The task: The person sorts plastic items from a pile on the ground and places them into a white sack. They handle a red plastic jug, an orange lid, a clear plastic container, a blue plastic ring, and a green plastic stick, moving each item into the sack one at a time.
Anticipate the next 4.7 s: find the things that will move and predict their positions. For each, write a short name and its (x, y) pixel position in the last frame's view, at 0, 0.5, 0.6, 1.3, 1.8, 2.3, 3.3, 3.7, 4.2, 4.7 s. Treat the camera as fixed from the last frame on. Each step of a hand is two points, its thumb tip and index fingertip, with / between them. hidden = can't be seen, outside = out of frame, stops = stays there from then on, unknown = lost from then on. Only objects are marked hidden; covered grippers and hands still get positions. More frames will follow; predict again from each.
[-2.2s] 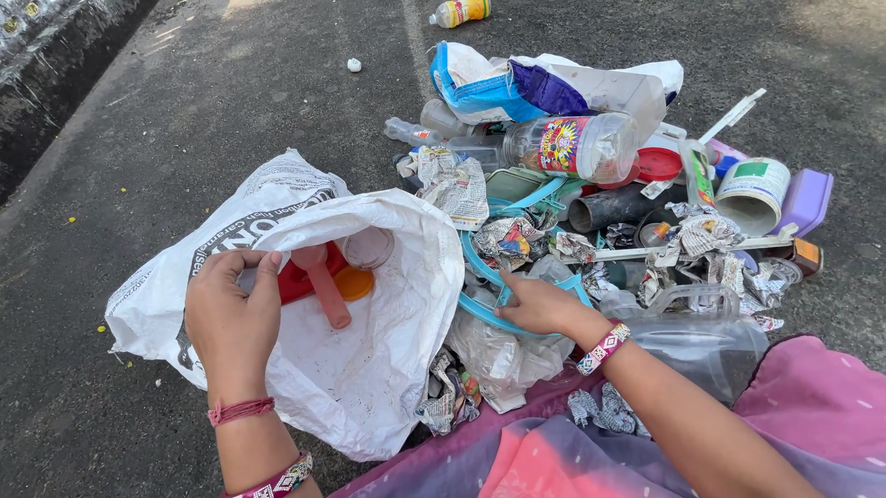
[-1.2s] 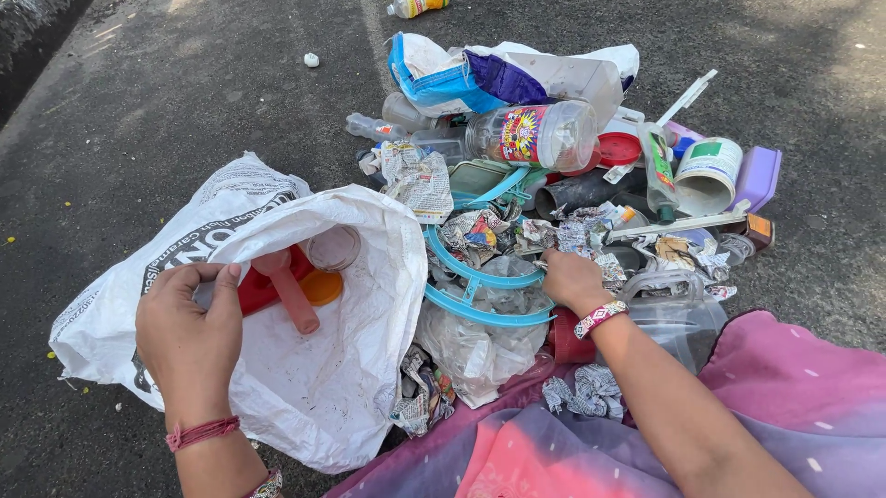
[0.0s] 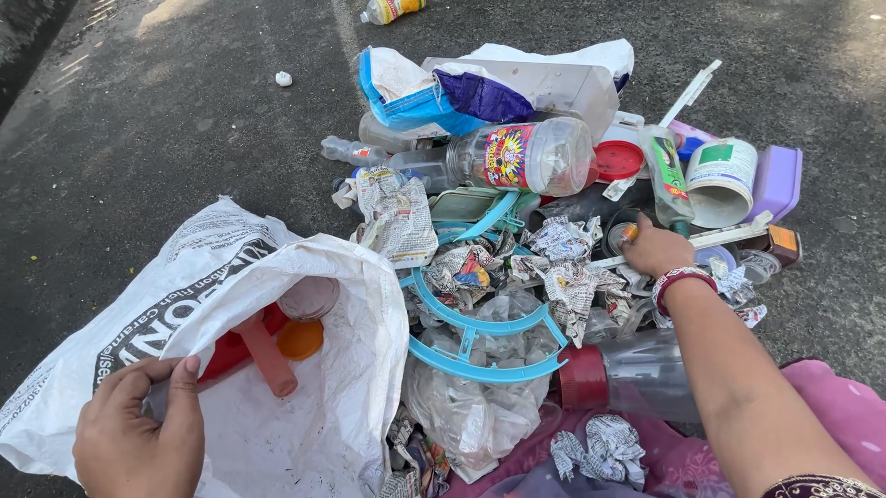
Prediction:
white woven sack: (235, 353) (231, 354) (230, 355) (224, 371) (202, 412) (158, 459) (167, 410) (162, 412) (136, 445) (207, 406)
small orange-labelled bottle: (629, 234) (620, 241) (622, 242) (634, 218) (538, 143) (317, 401) hidden hidden hidden hidden
left hand: (191, 366)/(179, 387) (189, 362)/(176, 377) (186, 359)/(172, 379) (176, 360)/(164, 374) (166, 357)/(159, 364) (131, 385)/(136, 392) (62, 405)/(73, 407) (53, 407)/(62, 412) (4, 425)/(27, 432) (95, 400)/(132, 408)
right hand: (620, 245)/(641, 213) (613, 249)/(633, 235) (616, 248)/(638, 235) (633, 220)/(653, 215) (567, 137)/(548, 149) (324, 404)/(325, 385) (169, 390)/(208, 379) (190, 429)/(167, 393) (214, 449)/(156, 407) (272, 318)/(263, 261)

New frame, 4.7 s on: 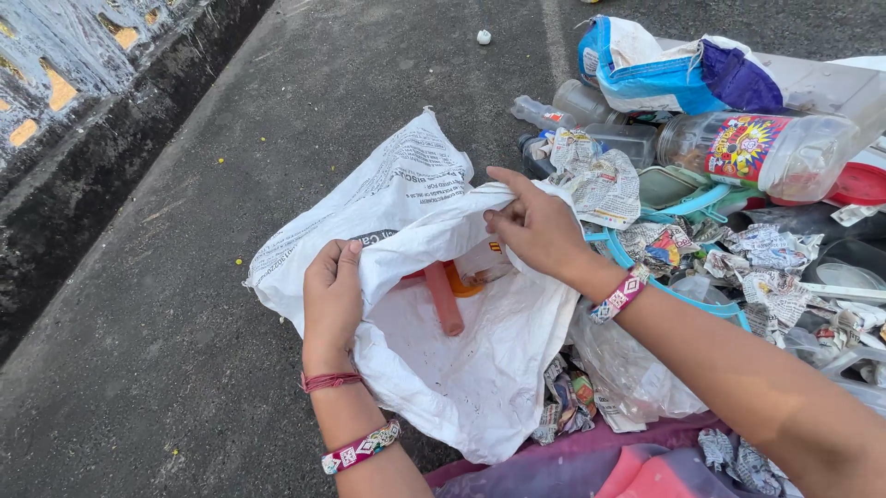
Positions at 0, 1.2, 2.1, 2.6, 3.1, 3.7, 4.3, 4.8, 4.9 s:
curved blue plastic fragment: (696, 202) (696, 202) (696, 202) (696, 202) (696, 202) (696, 202) (675, 200) (725, 199) (746, 200)
left hand: (356, 241)/(372, 259) (337, 292)/(345, 273) (337, 306)/(359, 292) (448, 264)/(393, 224) (394, 241)/(384, 242) (387, 237)/(375, 243) (391, 236)/(368, 239) (390, 230)/(370, 237) (395, 228)/(373, 239)
right hand: (490, 223)/(491, 174) (426, 220)/(432, 184) (484, 228)/(481, 222) (492, 188)/(491, 194) (509, 354)/(484, 313) (572, 282)/(564, 272) (679, 186)/(679, 195) (720, 211)/(709, 216) (739, 217)/(727, 220)

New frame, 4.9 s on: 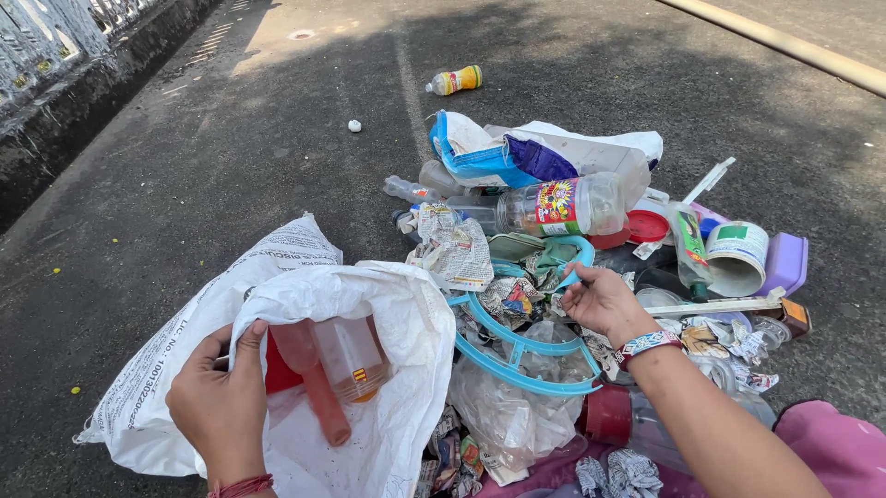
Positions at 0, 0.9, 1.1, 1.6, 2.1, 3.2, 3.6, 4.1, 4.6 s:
white woven sack: (291, 367) (301, 373) (299, 371) (309, 380) (294, 390) (276, 401) (272, 408) (284, 405) (281, 404)
curved blue plastic fragment: (581, 249) (555, 161) (442, 175) (453, 245) (425, 323) (292, 346) (329, 302) (351, 298) (335, 303)
left hand: (263, 320)/(241, 335) (288, 347)/(251, 343) (288, 348)/(252, 340) (278, 404)/(231, 376) (223, 374)/(173, 354) (215, 351)/(195, 334) (224, 358)/(205, 333) (231, 360)/(216, 332) (237, 356)/(219, 330)
right hand: (580, 263)/(573, 266) (537, 262)/(544, 239) (515, 290)/(520, 266) (516, 307)/(525, 272) (541, 377)/(523, 357) (334, 369)/(326, 354) (346, 303)/(336, 302) (361, 310)/(354, 290) (361, 341)/(355, 303)

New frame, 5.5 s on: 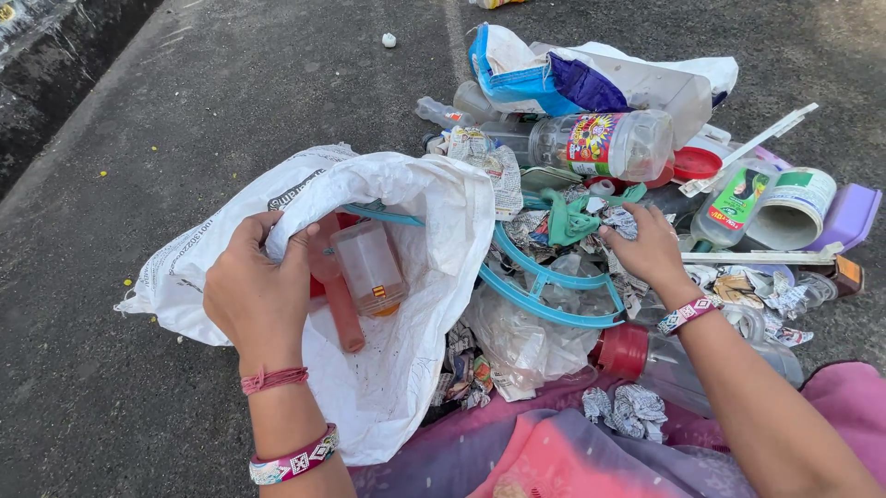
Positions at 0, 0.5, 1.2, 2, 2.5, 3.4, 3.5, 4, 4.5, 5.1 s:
blue plastic double ring: (547, 274) (547, 274) (537, 285) (546, 271) (544, 293) (548, 244) (572, 224) (643, 134) (652, 118) (606, 182)
green plastic scrap: (570, 219) (570, 219) (577, 245) (575, 240) (555, 241) (561, 231) (559, 251) (543, 246) (547, 216) (547, 245)
crumpled newspaper piece: (622, 221) (626, 240) hidden hidden hidden hidden hidden hidden hidden hidden
right hand: (603, 233)/(624, 203) (568, 269)/(574, 273) (584, 270)/(585, 284) (614, 220)/(609, 209) (567, 257)/(574, 227) (561, 284)/(552, 198) (593, 241)/(586, 175) (755, 150)/(720, 123) (757, 153)/(735, 122) (651, 187)/(657, 164)

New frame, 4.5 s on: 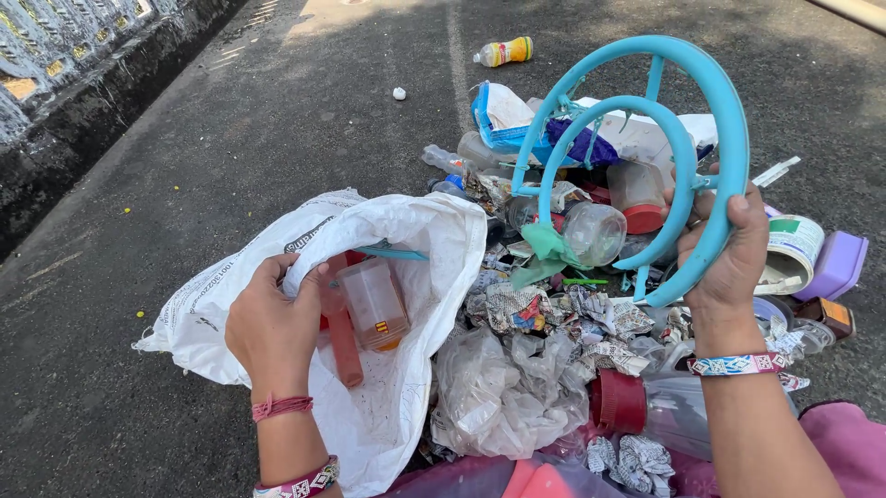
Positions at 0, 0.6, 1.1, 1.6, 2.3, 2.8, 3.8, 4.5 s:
blue plastic double ring: (630, 169) (594, 223) (624, 127) (608, 146) (531, 386) (464, 321) (442, 302) (369, 290)
green plastic scrap: (543, 253) (545, 280) (542, 247) (540, 273) stops
left hand: (324, 267)/(294, 264) (326, 268)/(297, 263) (322, 268)/(293, 263) (323, 267)/(294, 262) (313, 270)/(287, 264) (299, 272)/(274, 263) (339, 276)/(325, 268) (303, 278)/(293, 268)
right hand: (735, 197)/(715, 168) (643, 226)/(649, 205) (683, 209)/(710, 189) (686, 220)/(696, 201) (607, 269)/(572, 282) (571, 259)/(544, 273) (537, 291)/(516, 293) (420, 264)/(394, 271)

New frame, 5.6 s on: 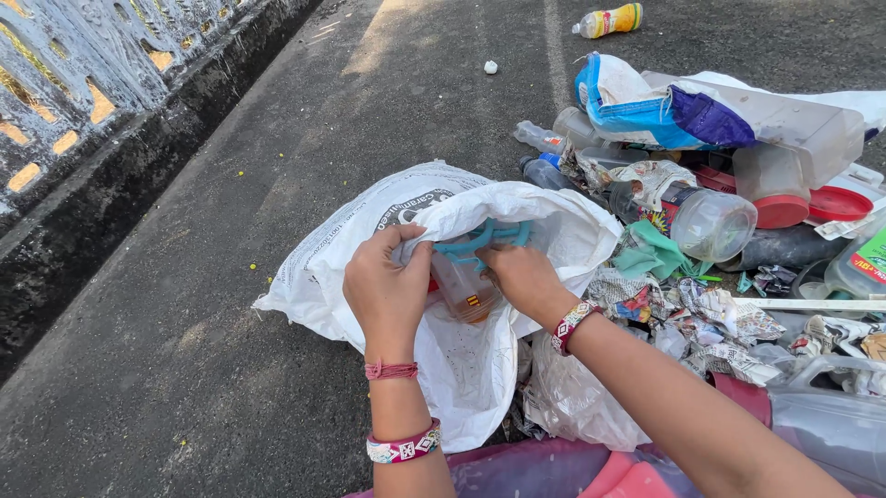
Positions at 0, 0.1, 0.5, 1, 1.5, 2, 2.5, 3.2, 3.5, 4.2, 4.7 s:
small orange-labelled bottle: hidden hidden hidden (448, 257) (446, 279) (440, 264) hidden hidden hidden hidden hidden
clear rectangular container: (467, 284) (467, 284) (467, 284) (446, 290) (450, 306) (448, 296) (448, 239) (436, 233) (437, 234) (437, 225) (437, 225)
green plastic stick: (707, 278) (707, 278) (707, 278) (707, 278) (707, 278) (707, 278) (707, 278) (707, 278) (707, 278) (707, 278) (666, 248)
left hand: (425, 243)/(415, 231) (434, 246)/(427, 233) (412, 236)/(393, 222) (411, 240)/(397, 243) (404, 240)/(393, 246) (411, 240)/(399, 242) (420, 235)/(414, 239) (414, 232)/(402, 236) (403, 230)/(394, 236) (397, 234)/(401, 234) (393, 237)/(403, 228)
right hand: (491, 273)/(479, 255) (487, 263)/(477, 245) (490, 274)/(478, 248) (463, 300)/(463, 245) (480, 301)/(493, 258) (469, 299)/(469, 308) (462, 224)/(462, 231) (449, 272)/(447, 229) (460, 291)/(455, 238) (484, 291)/(480, 239) (656, 255)/(654, 240)

